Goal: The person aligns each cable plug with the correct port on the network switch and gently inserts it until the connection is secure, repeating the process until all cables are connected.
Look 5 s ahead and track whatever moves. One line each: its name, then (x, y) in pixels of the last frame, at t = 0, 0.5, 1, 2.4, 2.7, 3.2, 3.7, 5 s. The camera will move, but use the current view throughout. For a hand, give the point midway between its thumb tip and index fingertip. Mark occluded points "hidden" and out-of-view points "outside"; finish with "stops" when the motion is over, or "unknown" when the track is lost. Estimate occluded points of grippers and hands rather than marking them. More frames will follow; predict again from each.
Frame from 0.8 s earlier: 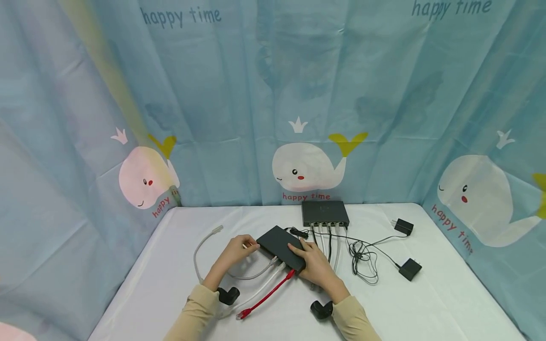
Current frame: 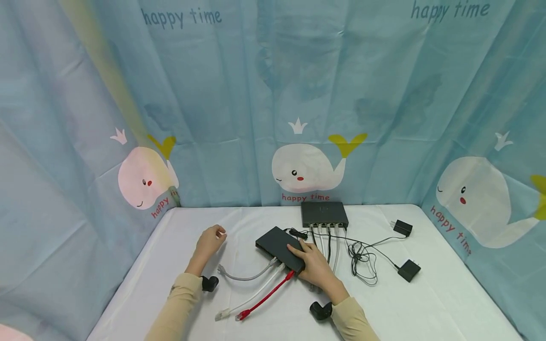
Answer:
light gray ethernet cable: (206, 240) (212, 232) (214, 231) (228, 238) (234, 242) (239, 250) (221, 295) (236, 297)
left hand: (218, 236) (207, 232) (208, 234) (224, 240) (230, 244) (237, 251) (246, 256) (261, 262)

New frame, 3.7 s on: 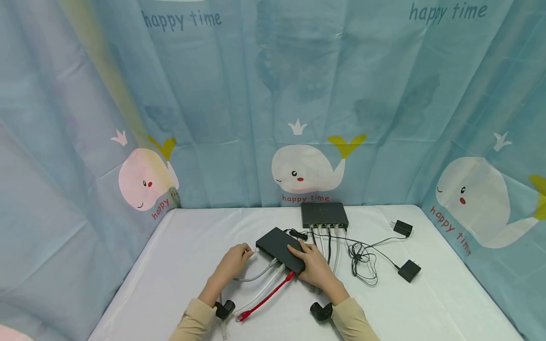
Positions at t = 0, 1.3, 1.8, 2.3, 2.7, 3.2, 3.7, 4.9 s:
black network switch: (282, 249) (282, 249) (283, 249) (283, 249) (283, 248) (281, 248) (278, 251) (277, 259)
light gray ethernet cable: (222, 296) (236, 297) (237, 296) (238, 295) (238, 294) (235, 291) (229, 288) (215, 313)
left hand: (246, 256) (261, 263) (262, 262) (263, 260) (262, 257) (260, 257) (254, 259) (250, 264)

